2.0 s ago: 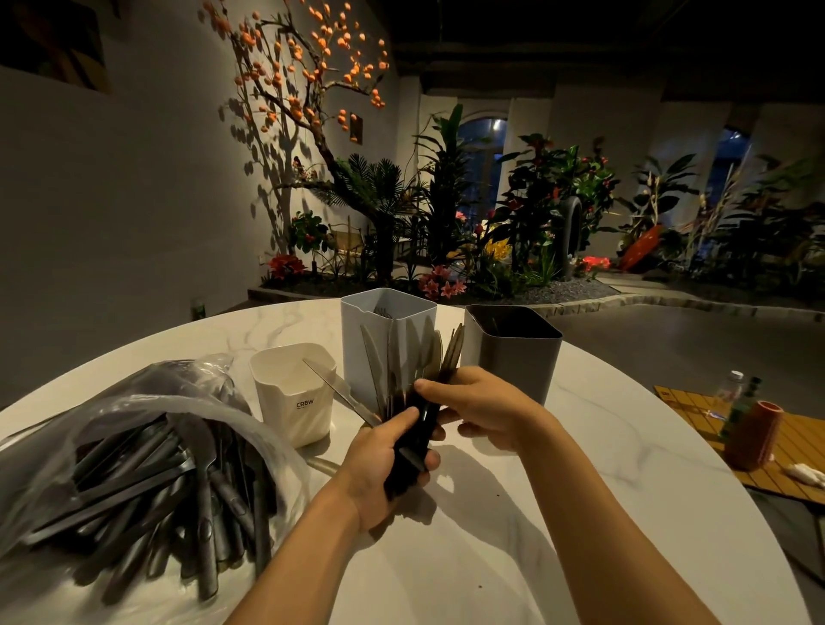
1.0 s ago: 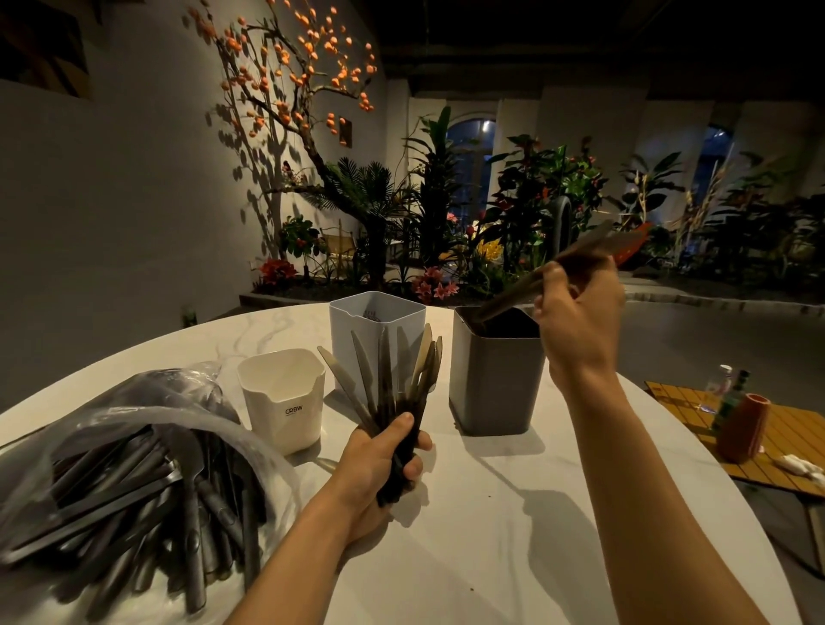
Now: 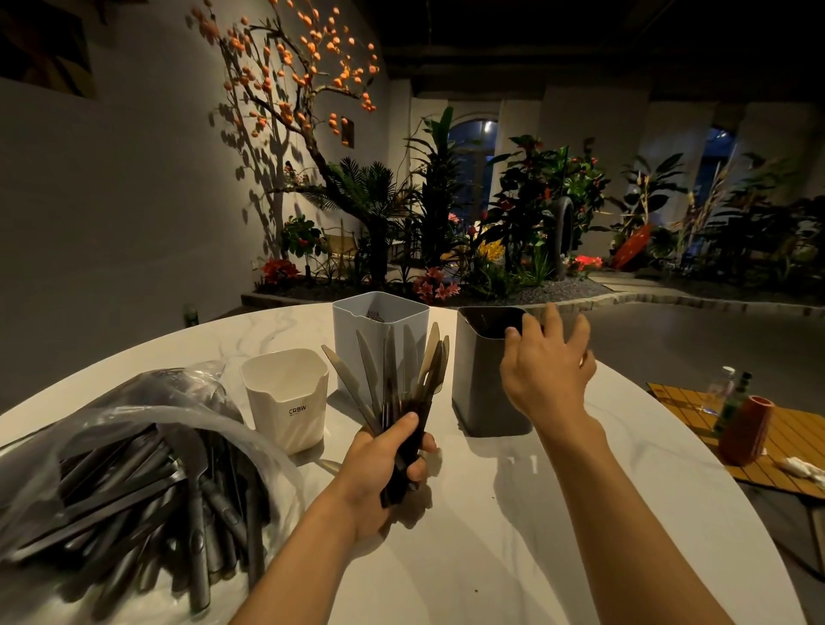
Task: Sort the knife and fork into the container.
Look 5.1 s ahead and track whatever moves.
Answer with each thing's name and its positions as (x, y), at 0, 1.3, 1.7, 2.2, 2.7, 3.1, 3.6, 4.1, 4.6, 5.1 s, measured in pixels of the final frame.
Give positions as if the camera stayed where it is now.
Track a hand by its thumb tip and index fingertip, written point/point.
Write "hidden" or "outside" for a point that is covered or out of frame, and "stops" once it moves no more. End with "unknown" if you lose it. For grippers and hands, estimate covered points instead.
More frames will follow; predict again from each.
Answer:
black plastic knife: hidden (445, 397) (563, 282) hidden hidden hidden hidden hidden hidden hidden
pair of black plastic knives: hidden hidden hidden hidden (432, 394) (459, 352) (579, 274) (529, 326) hidden hidden
left hand: (419, 415)/(432, 433) (420, 414)/(435, 428) (418, 414)/(436, 430) (418, 414)/(431, 425) (425, 426)/(435, 427) (412, 406)/(433, 410) (414, 407)/(434, 410) (409, 407)/(432, 409) (407, 406)/(432, 410) (397, 418)/(432, 413)
right hand: (513, 329)/(522, 318) (456, 353)/(452, 361) (570, 268)/(579, 264) (525, 331)/(539, 323) (416, 387)/(435, 411) (448, 334)/(444, 350) (567, 261)/(555, 270) (508, 325)/(513, 342) (502, 319)/(501, 309) (413, 351)/(431, 377)

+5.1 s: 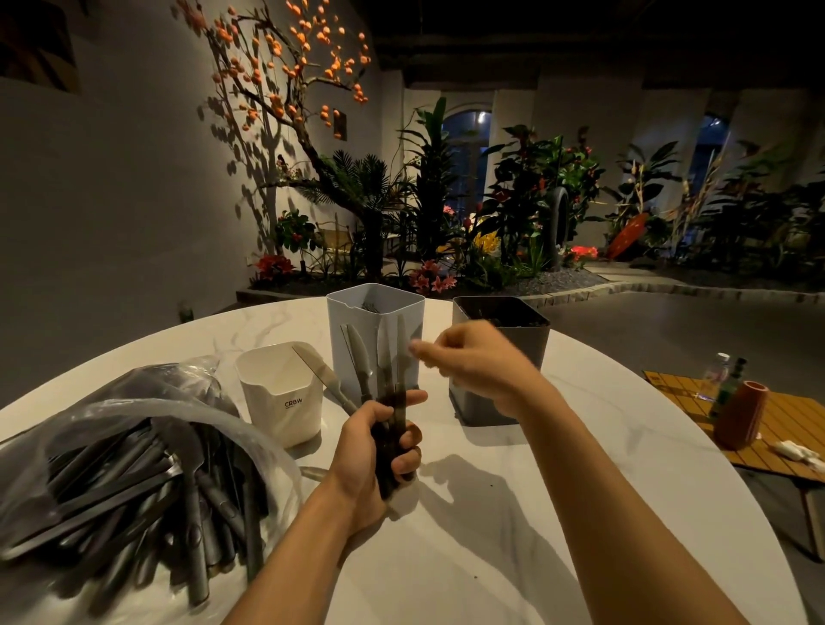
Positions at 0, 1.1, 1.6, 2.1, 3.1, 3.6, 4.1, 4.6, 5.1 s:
black plastic knife: (401, 380) (539, 266) (518, 307) hidden hidden hidden hidden hidden hidden
pair of black plastic knives: hidden hidden hidden hidden hidden (420, 370) (551, 267) (547, 275) (526, 310)
left hand: (393, 408)/(429, 402) (395, 406)/(431, 409) (396, 406)/(431, 412) (395, 409)/(431, 412) (406, 396)/(421, 432) (404, 388)/(431, 408) (404, 393)/(430, 416) stops
right hand: (409, 341)/(427, 366) (525, 255)/(518, 267) (498, 305)/(511, 298) (517, 304)/(514, 279) (390, 367)/(399, 382) (413, 352)/(412, 362) (552, 255)/(544, 256) (544, 270)/(538, 272) (511, 306)/(519, 312)

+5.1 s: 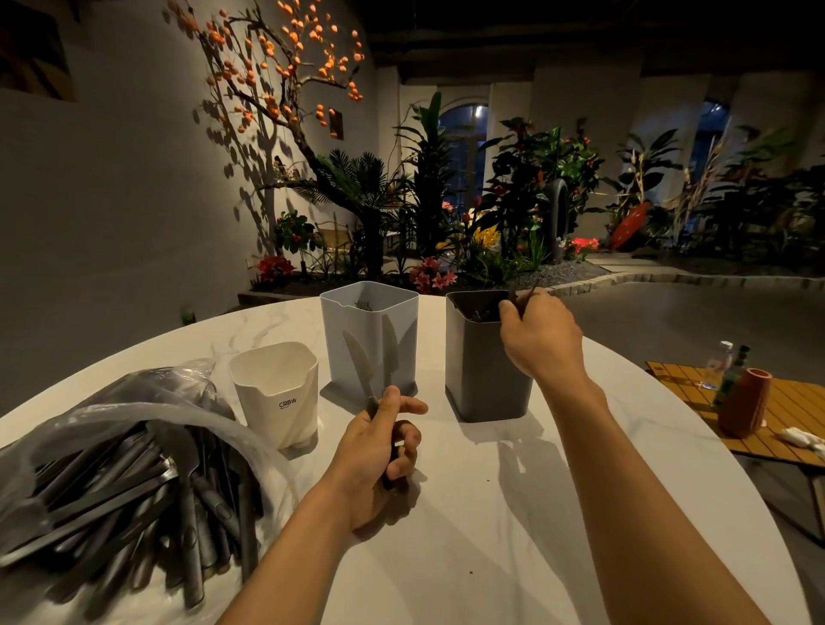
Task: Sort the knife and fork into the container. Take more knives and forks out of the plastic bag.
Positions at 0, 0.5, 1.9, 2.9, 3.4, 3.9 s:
bunch of black plastic knives: (382, 402) (382, 403) (522, 253) hidden hidden hidden
left hand: (397, 392)/(426, 412) (397, 391)/(426, 411) (418, 406)/(430, 420) (415, 409)/(432, 423) (447, 403)/(463, 421) (211, 479)/(198, 464)
right hand: (504, 301)/(513, 306) (513, 300)/(516, 277) (508, 239)/(501, 248) (489, 308)/(490, 306) (442, 263)/(431, 263) (210, 534)/(220, 557)

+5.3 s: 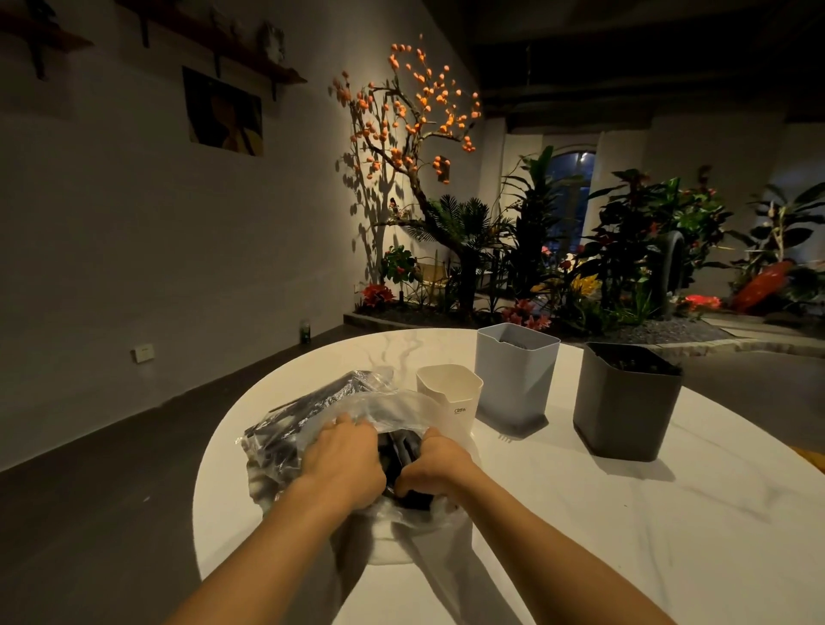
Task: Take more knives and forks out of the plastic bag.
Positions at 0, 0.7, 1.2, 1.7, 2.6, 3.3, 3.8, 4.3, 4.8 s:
bunch of black plastic forks and knives: hidden hidden hidden hidden (394, 463) (428, 479) (444, 476) (449, 492) (463, 495)
clear plastic bag of cutlery: (342, 451) (346, 448) (346, 448) (345, 449) (348, 449) (351, 464) (351, 464) (354, 466) (355, 470)
left hand: (366, 458)/(357, 426) (378, 466)/(338, 436) (369, 473)/(329, 431) (377, 476)/(335, 460) (371, 440)/(379, 438) (431, 474)/(421, 464) (501, 498)/(486, 506) (487, 534)/(471, 521) (454, 560)/(423, 504)
right hand: (399, 485)/(418, 448) (399, 482)/(409, 459) (403, 478)/(410, 458) (403, 473)/(408, 454) (415, 450)/(406, 448) (415, 452)/(414, 475) (441, 460)/(431, 467) (428, 480)/(432, 500) (445, 485)/(448, 481)

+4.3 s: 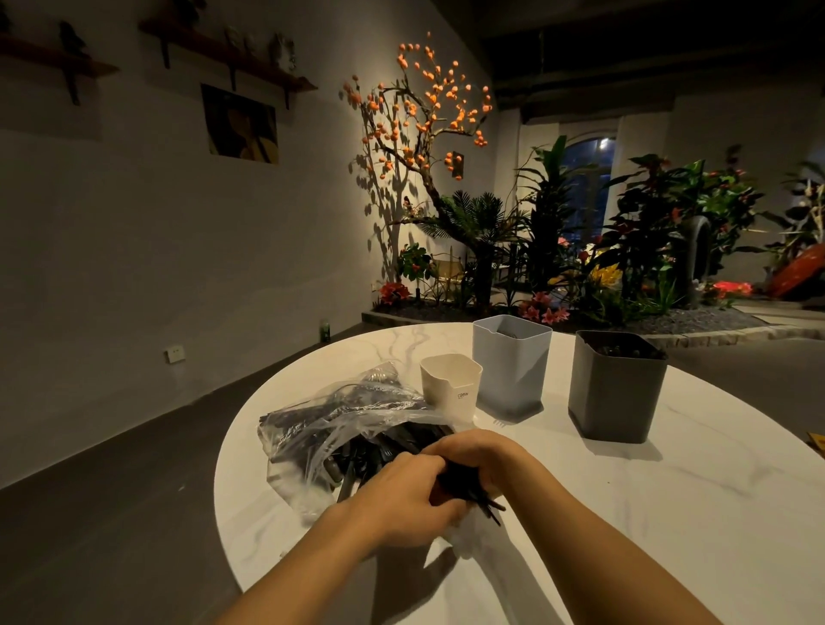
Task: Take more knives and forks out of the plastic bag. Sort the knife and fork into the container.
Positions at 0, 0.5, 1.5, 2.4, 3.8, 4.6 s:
bunch of black plastic forks and knives: (438, 469) (451, 471) (475, 454) (512, 517) (559, 411) (512, 390)
left hand: (465, 502)/(454, 492) (436, 524)/(411, 478) (426, 484)/(409, 492) (397, 572)/(389, 572) (602, 413)/(598, 416) (549, 395)/(550, 389)
right hand: (419, 458)/(424, 476) (434, 462)/(438, 460) (472, 458)/(475, 470) (550, 539)/(532, 534) (548, 419)/(540, 414) (510, 421)/(520, 378)

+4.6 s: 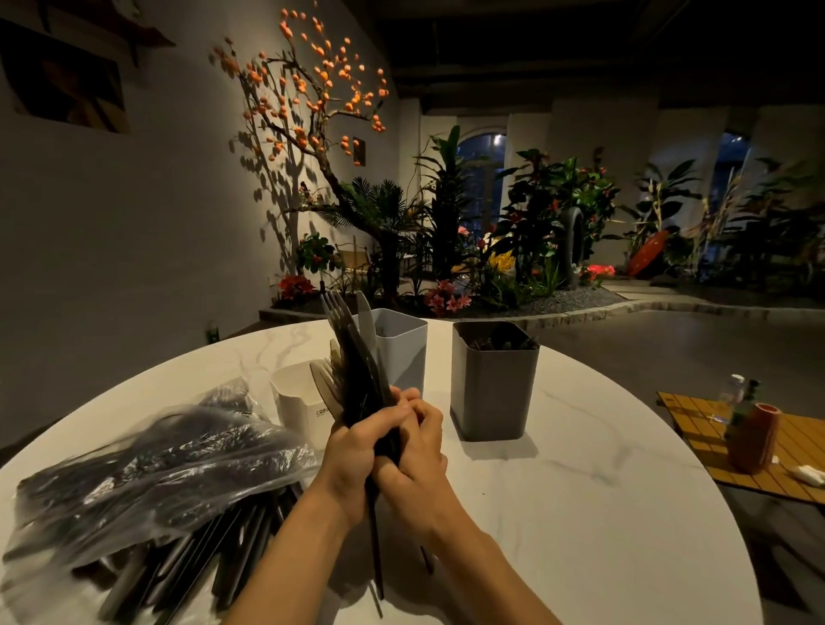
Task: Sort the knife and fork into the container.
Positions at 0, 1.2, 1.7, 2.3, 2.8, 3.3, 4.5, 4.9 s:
bunch of black plastic forks and knives: (369, 406) (324, 373) (359, 398) (400, 427) (386, 435) (380, 436) (375, 433) (381, 430)
pair of black plastic knives: hidden hidden hidden hidden (426, 430) (422, 458) (550, 300) (523, 325)
left hand: (410, 407)/(416, 398) (352, 358)/(350, 358) unknown
right hand: (364, 446)/(379, 389) (459, 413)/(426, 424) unknown

